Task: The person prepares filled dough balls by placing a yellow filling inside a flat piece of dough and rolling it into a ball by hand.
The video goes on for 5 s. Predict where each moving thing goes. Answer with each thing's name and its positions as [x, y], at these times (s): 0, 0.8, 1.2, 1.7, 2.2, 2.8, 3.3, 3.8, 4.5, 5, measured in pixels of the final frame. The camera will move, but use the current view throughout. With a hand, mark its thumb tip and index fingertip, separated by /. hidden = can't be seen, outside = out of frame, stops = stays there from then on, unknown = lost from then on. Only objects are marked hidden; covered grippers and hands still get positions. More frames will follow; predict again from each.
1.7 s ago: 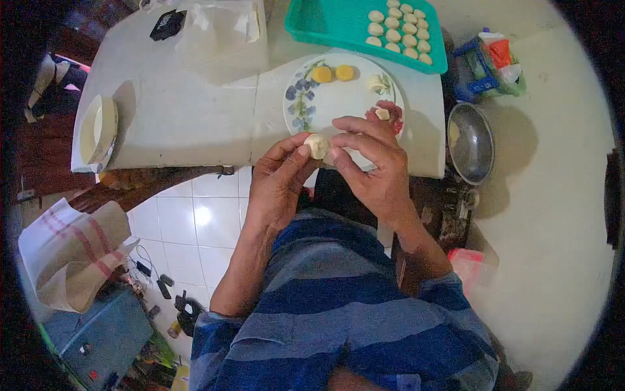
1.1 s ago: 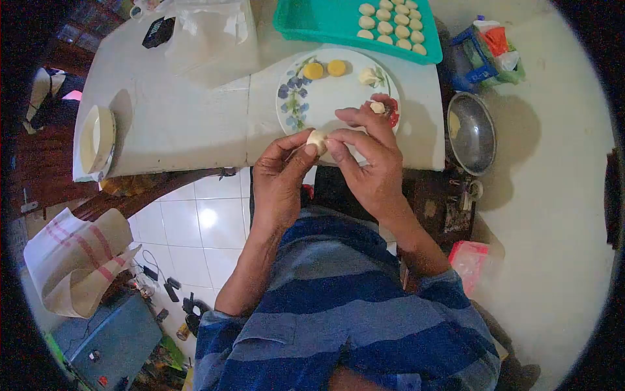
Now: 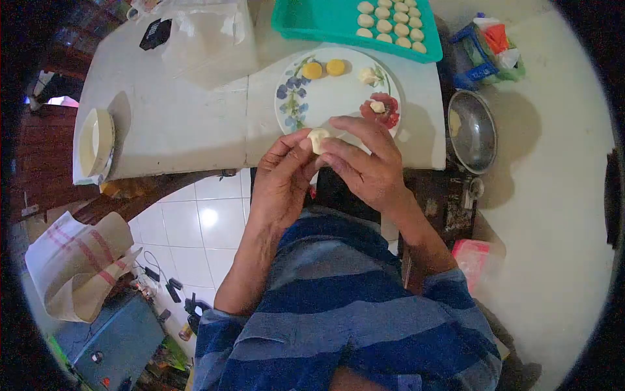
round filled dough ball: [318, 141] [317, 152] [327, 157] [395, 60] outside outside stops
pale dough wrapper piece: [378, 107] [378, 107] [378, 107] [378, 107] [378, 107] [378, 107] [377, 107] [344, 110] [340, 109] [339, 107]
left hand: [304, 145]/[310, 133] [321, 160]/[305, 126] [331, 164]/[316, 125] [267, 108]/[258, 97] [249, 109]/[245, 101] [250, 102]/[245, 96] [251, 104]/[247, 97] [283, 120]/[272, 108] [340, 141]/[334, 108] [338, 134]/[336, 105]
right hand: [328, 159]/[324, 141] [334, 171]/[334, 136] [338, 173]/[325, 149] [390, 75]/[393, 51] outside outside [384, 112]/[380, 100] [345, 115]/[345, 107] [357, 135]/[344, 110] [359, 129]/[344, 106]

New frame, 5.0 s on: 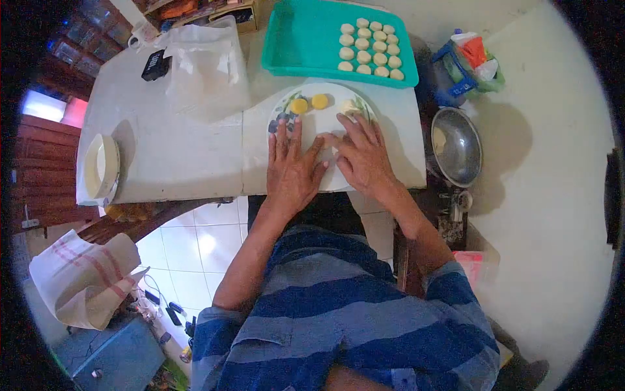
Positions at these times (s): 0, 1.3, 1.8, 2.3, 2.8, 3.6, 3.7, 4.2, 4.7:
right hand: [342, 157]/[327, 138] [335, 168]/[331, 148] [336, 165]/[334, 141] [339, 160]/[336, 136] [335, 154]/[333, 134] [339, 157]/[334, 133] [338, 159]/[333, 136] [329, 172]/[326, 151] [341, 165]/[337, 144]

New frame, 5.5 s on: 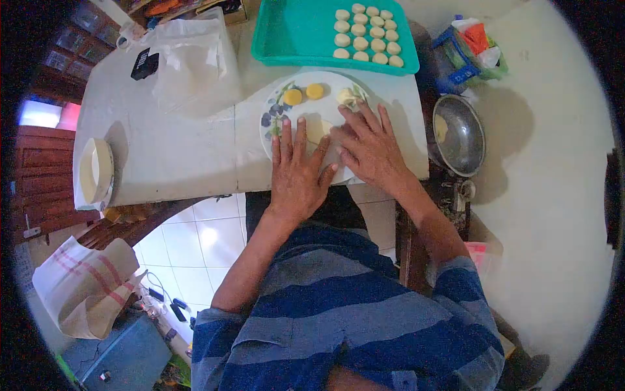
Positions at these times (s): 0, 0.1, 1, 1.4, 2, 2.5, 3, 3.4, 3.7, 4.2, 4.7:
yellow filling ball: [314, 91] [314, 91] [314, 91] [314, 91] [314, 91] [323, 133] stops
left hand: [332, 166]/[326, 137] [331, 170]/[325, 140] [318, 166]/[309, 138] [314, 160]/[307, 132] [275, 135]/[261, 117] [279, 136]/[269, 119] [299, 135]/[295, 120] [304, 132]/[302, 122] [306, 131]/[304, 121] [308, 131]/[307, 122] [307, 131]/[310, 121]
right hand: [341, 149]/[340, 133] [340, 152]/[339, 135] [339, 159]/[340, 137] [336, 153]/[336, 131] [315, 101]/[312, 78] [327, 142]/[321, 124] [334, 116]/[327, 104] [322, 116]/[319, 112] [320, 119]/[319, 117] [320, 117]/[321, 114] [326, 119]/[324, 116]

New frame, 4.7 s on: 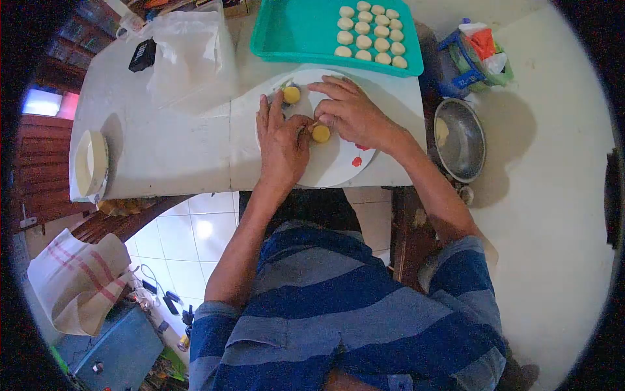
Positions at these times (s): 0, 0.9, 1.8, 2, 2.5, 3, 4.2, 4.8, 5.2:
left hand: [303, 130]/[307, 121] [302, 137]/[305, 125] [308, 140]/[305, 131] [309, 142]/[306, 134] [310, 142]/[306, 135] [307, 147]/[303, 135] [321, 141]/[310, 116] [316, 136]/[307, 118] [322, 140]/[317, 125]
right hand: [323, 120]/[322, 116] [331, 141]/[316, 125] [330, 144]/[321, 132] [332, 146]/[321, 133] [327, 142]/[319, 123] [322, 134]/[324, 108] [338, 149]/[327, 127] [352, 138]/[348, 114] [356, 141]/[352, 121]

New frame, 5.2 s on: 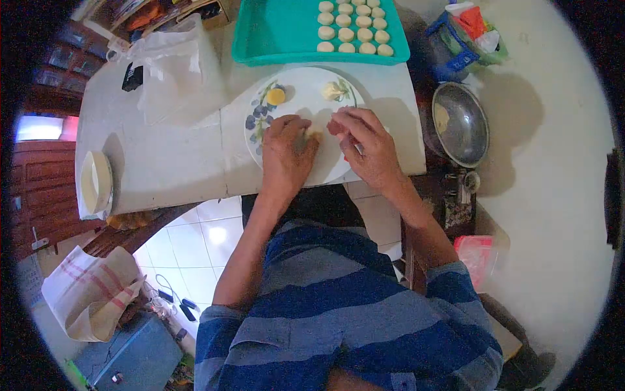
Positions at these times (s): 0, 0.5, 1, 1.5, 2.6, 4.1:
pale dough wrapper piece: [312, 132] [311, 132] [303, 147] stops
yellow filling ball: [312, 132] [312, 131] [305, 145] stops
left hand: [311, 138]/[304, 124] [311, 129]/[308, 123] [297, 134]/[306, 132] [303, 138]/[305, 138] [293, 144]/[300, 134] [294, 147]/[300, 137]
right hand: [344, 135]/[337, 115] [342, 145]/[336, 125] [328, 165]/[313, 157] [327, 167]/[311, 157] [314, 156]/[311, 137] [312, 154]/[308, 142]

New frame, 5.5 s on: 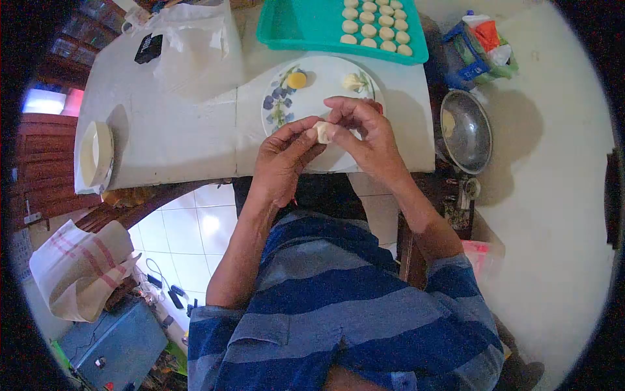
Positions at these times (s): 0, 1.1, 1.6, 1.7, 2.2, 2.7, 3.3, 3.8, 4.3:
pale dough wrapper piece: [324, 132] [321, 132] [326, 124] [331, 122] [324, 125] [325, 126] [326, 127] [324, 120] [313, 121]
left hand: [310, 130]/[317, 122] [311, 130]/[323, 120] [324, 128]/[323, 115] [331, 132]/[327, 116] [320, 118]/[315, 96] [352, 92]/[357, 80] [335, 87]/[338, 54] [312, 130]/[307, 110] [302, 125]/[309, 112]
right hand: [328, 132]/[327, 104] [327, 141]/[327, 120] [345, 126]/[345, 109] [364, 109]/[364, 95] [364, 89]/[365, 79] [368, 91]/[370, 81] [359, 107]/[360, 94] [325, 125]/[326, 97] [329, 135]/[328, 90]

